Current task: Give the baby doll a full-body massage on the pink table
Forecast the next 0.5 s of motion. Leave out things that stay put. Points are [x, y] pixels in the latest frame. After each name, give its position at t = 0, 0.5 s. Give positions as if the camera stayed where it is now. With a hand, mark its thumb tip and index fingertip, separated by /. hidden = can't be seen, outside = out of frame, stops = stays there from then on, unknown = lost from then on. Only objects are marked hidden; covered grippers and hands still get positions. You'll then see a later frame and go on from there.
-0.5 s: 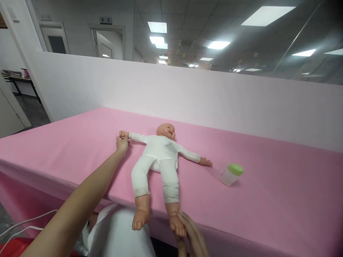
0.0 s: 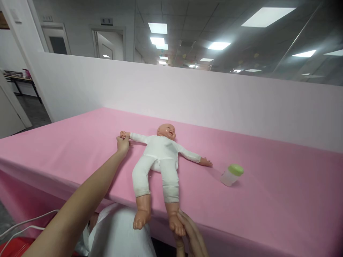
left hand: [128, 135]/[125, 136] [133, 141]/[122, 133]

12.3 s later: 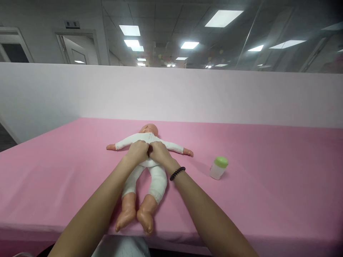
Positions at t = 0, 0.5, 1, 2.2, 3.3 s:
left hand: [149, 151]/[148, 152] [145, 145]/[146, 148] [145, 142]/[148, 143] [146, 139]/[148, 135] [132, 141]/[135, 144]
right hand: [153, 151]/[149, 153] [153, 145]/[150, 148] [153, 143]/[150, 145] [150, 138]/[148, 136] unknown

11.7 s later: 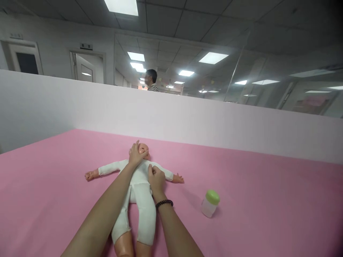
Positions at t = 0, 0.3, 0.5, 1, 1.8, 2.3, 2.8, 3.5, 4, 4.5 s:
right hand: [151, 164]/[152, 175] [155, 156]/[154, 162] unknown

